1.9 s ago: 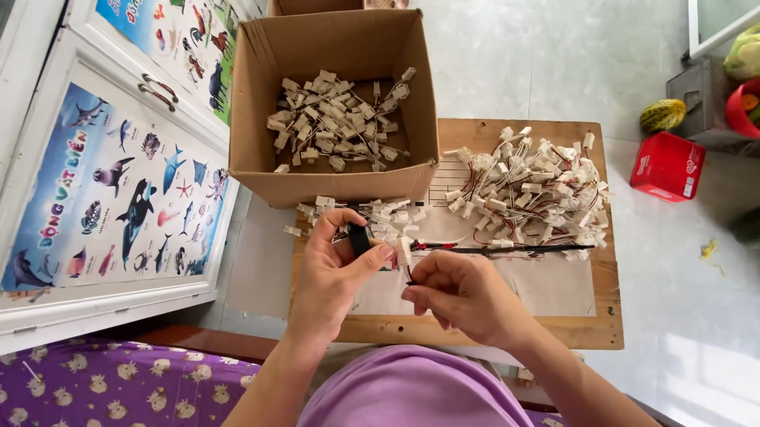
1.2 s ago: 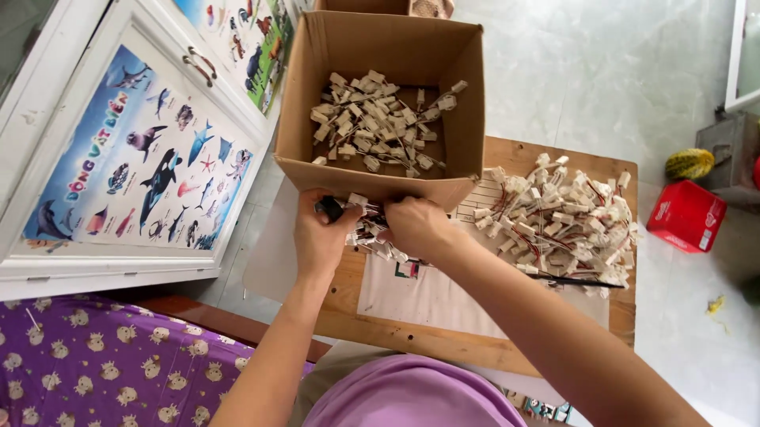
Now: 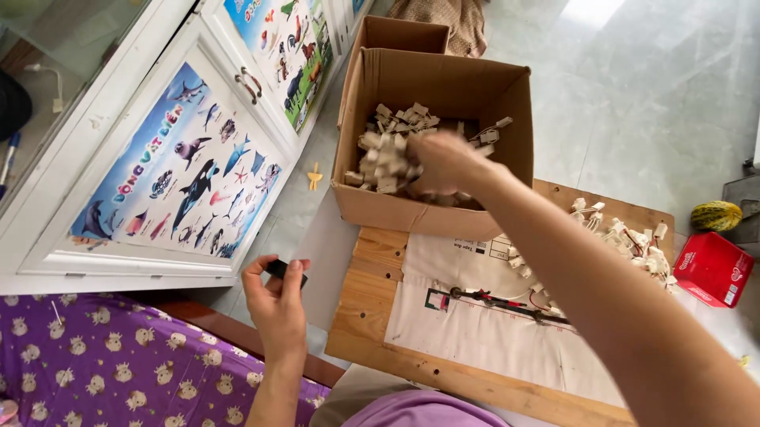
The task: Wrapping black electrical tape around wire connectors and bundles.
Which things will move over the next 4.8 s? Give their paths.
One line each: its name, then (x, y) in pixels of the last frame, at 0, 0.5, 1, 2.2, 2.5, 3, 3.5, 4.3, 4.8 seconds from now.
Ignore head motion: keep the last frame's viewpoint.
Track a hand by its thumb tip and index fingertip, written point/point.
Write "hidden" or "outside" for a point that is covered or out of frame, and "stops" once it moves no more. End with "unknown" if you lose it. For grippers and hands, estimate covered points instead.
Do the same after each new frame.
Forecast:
black electrical tape roll: (283, 272) (333, 251) (387, 263) (529, 331) (538, 314) (529, 314) (538, 296) (533, 314) (561, 303)
short wire harness with white connectors: hidden hidden hidden (531, 294) (535, 293) (533, 293) (521, 294) (518, 339) (530, 310)
left hand: (293, 265)/(276, 261) (358, 250)/(333, 242) (410, 263)/(386, 250) (534, 329)/(487, 260) (544, 309)/(494, 247) (531, 293)/(493, 240) (517, 319)/(512, 315) (519, 293)/(517, 281) (547, 329)/(546, 290)
right hand: (428, 182)/(435, 161) (533, 257)/(524, 245) (578, 255)/(572, 249) (551, 303)/(550, 294) (551, 306)/(547, 292) (548, 305)/(547, 295) (560, 309)/(557, 310) (552, 345)/(552, 349) (565, 331)/(558, 336)

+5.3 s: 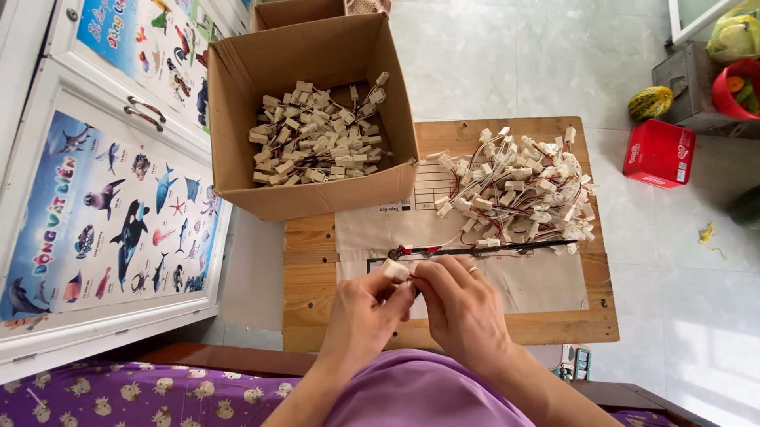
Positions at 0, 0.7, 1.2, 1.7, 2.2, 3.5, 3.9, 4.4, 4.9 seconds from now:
black electrical tape roll: (401, 292) (363, 254) (298, 250) (285, 249) (308, 248) (414, 283) (419, 274) (423, 273) (419, 263)
short wire harness with white connectors: (411, 276) (393, 274) (336, 271) (328, 269) stops
short wire harness with white connectors: hidden hidden hidden (490, 159) (500, 159) (420, 250) (422, 252) (424, 251) (417, 256)
left hand: (406, 287)/(410, 285) (394, 265)/(377, 238) (321, 247)/(300, 233) (297, 246)/(286, 235) (318, 257)/(310, 242) (414, 283)/(362, 231) (420, 266)/(365, 221) (418, 257)/(366, 216) (411, 281)/(407, 259)
right hand: (421, 281)/(419, 270) (407, 295)/(409, 295) (469, 207)/(451, 197) (502, 162)/(500, 154) (511, 142)/(502, 143) (432, 256)/(429, 251) (435, 265)/(429, 255) (433, 260)/(432, 253) (435, 269)/(434, 261)

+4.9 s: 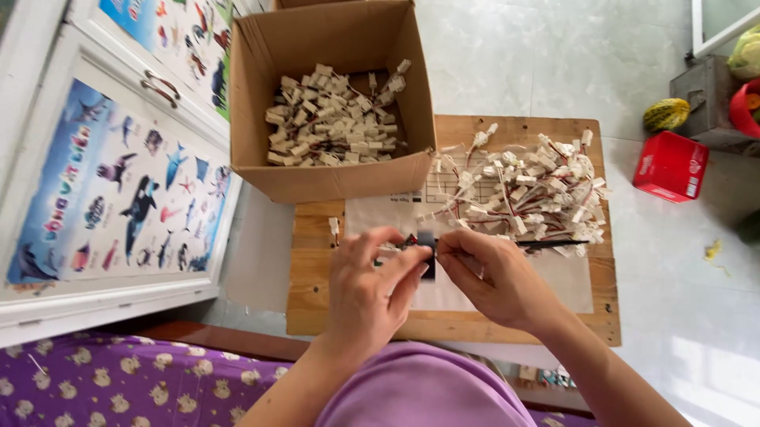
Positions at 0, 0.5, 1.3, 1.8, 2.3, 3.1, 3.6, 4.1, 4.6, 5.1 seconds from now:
black electrical tape roll: (426, 254) (413, 284) (427, 280) (427, 256) (406, 324) (360, 257) (313, 234) (294, 249) (329, 265) (405, 300)
short wire harness with white connectors: (425, 247) (405, 287) (410, 279) (421, 260) (407, 293) (388, 284) (331, 266) (350, 256) stops
short wire harness with white connectors: hidden hidden hidden hidden hidden hidden hidden (503, 176) (426, 245) (417, 250)
left hand: (418, 271)/(416, 248) (389, 243)/(408, 273) (379, 242)/(407, 224) (429, 286)/(421, 235) (415, 285)/(421, 290) (377, 261)/(354, 240) (343, 240)/(311, 224) (310, 236)/(294, 231) (350, 253)/(334, 247) (408, 298)/(367, 230)
right hand: (442, 261)/(441, 254) (426, 281)/(413, 272) (438, 280)/(429, 271) (436, 271)/(431, 267) (429, 289)/(419, 270) (390, 287)/(381, 291) (443, 215)/(430, 208) (510, 171)/(495, 173) (424, 246)/(422, 241) (438, 257)/(431, 255)

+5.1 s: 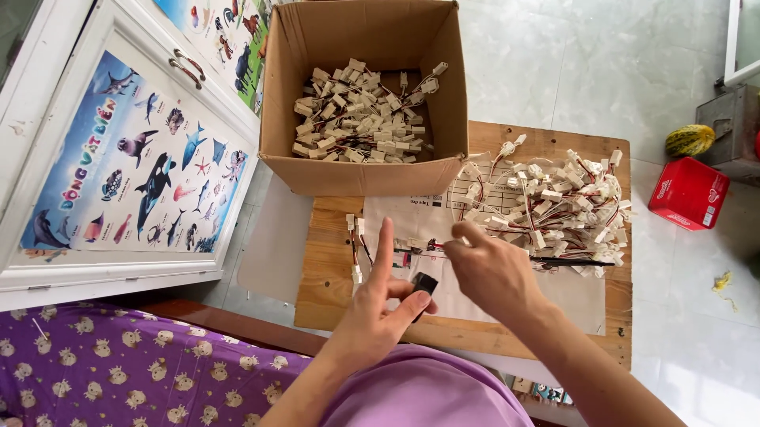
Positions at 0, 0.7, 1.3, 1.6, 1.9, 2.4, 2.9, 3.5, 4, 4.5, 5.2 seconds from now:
black electrical tape roll: (422, 294) (445, 267) (445, 262) (450, 231) (447, 244) (473, 221) (456, 266) (440, 266) (427, 277) (414, 213) (349, 225)
short wire harness with white connectors: (435, 247) (451, 246) (452, 243) (446, 245) (457, 272) (456, 247) (457, 248) (449, 236) (490, 223) (440, 239) (372, 255)
left hand: (425, 293)/(390, 221) (449, 259)/(400, 204) (444, 247)/(406, 202) (431, 271)/(435, 267) (411, 235)/(449, 223) (465, 299)/(463, 280) (431, 249)/(426, 210) (445, 242)/(449, 245) (442, 248)/(449, 256) (449, 224)/(431, 197) (378, 235)/(351, 218)
right hand: (456, 256)/(448, 253) (466, 262)/(457, 253) (462, 256)/(460, 247) (475, 248)/(474, 242) (472, 277)/(464, 266) (483, 260)/(476, 256) (474, 265)/(472, 263) (459, 238)/(461, 230) (477, 241)/(472, 236) (444, 257)/(443, 252) (495, 183)/(490, 180)

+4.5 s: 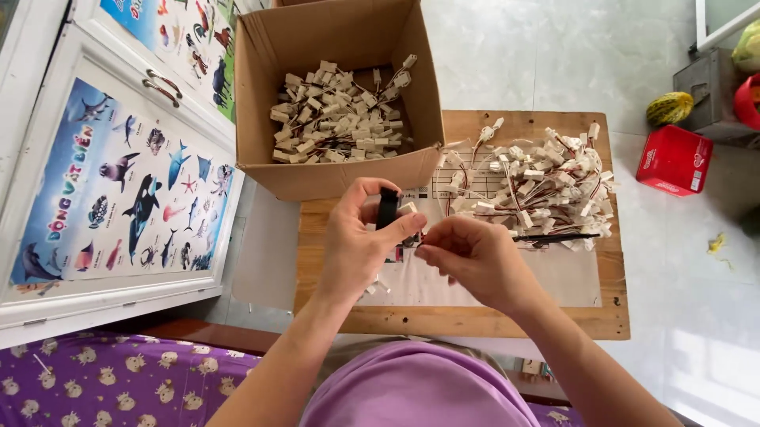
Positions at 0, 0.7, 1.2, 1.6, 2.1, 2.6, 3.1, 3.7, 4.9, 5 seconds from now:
black electrical tape roll: (387, 212) (331, 231) (388, 208) (404, 212) (418, 208) (463, 200) (460, 192) (397, 220) (433, 259) (434, 258)
short wire harness with white connectors: (417, 235) (358, 257) hidden hidden hidden hidden hidden hidden hidden hidden
short wire harness with white connectors: hidden hidden (527, 193) (540, 191) (531, 189) (562, 180) (523, 180) (438, 228) (434, 238) (435, 237)
left hand: (422, 219)/(404, 194) (361, 237)/(333, 223) (418, 207)/(400, 191) (436, 205)/(420, 194) (446, 206)/(429, 193) (493, 211)/(478, 188) (501, 214)/(475, 181) (415, 231)/(413, 205) (437, 250)/(380, 204) (436, 248)/(379, 204)
right hand: (424, 252)/(423, 247) (472, 173)/(467, 170) (531, 162)/(525, 174) (524, 206)/(539, 189) (538, 180)/(530, 182) (591, 187)/(577, 182) (546, 185)/(534, 174) (436, 235)/(432, 229) (449, 245)/(444, 236) (448, 244)/(444, 234)

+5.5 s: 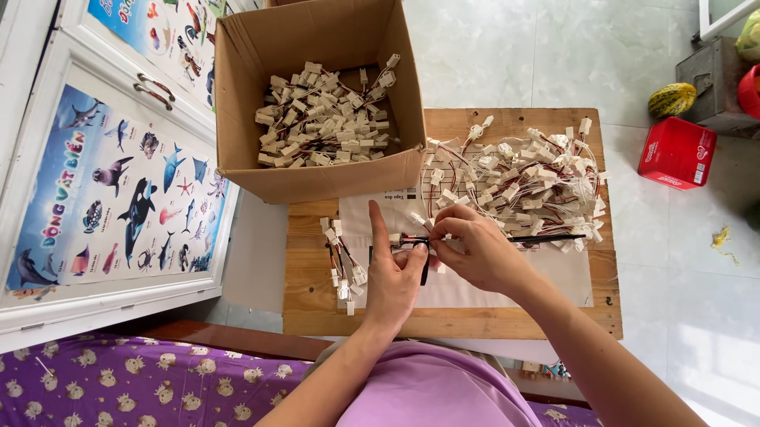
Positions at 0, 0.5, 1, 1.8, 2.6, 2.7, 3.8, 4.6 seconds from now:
black electrical tape roll: (423, 263) (425, 260) (419, 248) (406, 241) (416, 288) (413, 237) (404, 266) (383, 225)
short wire harness with white connectors: (427, 241) (429, 237) (420, 232) (408, 270) (415, 258) (417, 251) (411, 250) (416, 245)
left hand: (421, 247)/(369, 202) (425, 236)/(376, 195) (414, 264)/(367, 217) (376, 225)/(410, 210) (372, 226)/(392, 203) (420, 277)/(411, 212) (419, 258)/(424, 222) (406, 240)/(399, 206)
right hand: (434, 246)/(434, 241) (435, 246)/(432, 240) (437, 234)/(437, 234) (429, 268)/(427, 261) (423, 263)/(428, 262) (425, 254)/(424, 257) (424, 247)/(415, 236) (421, 261)/(414, 257)

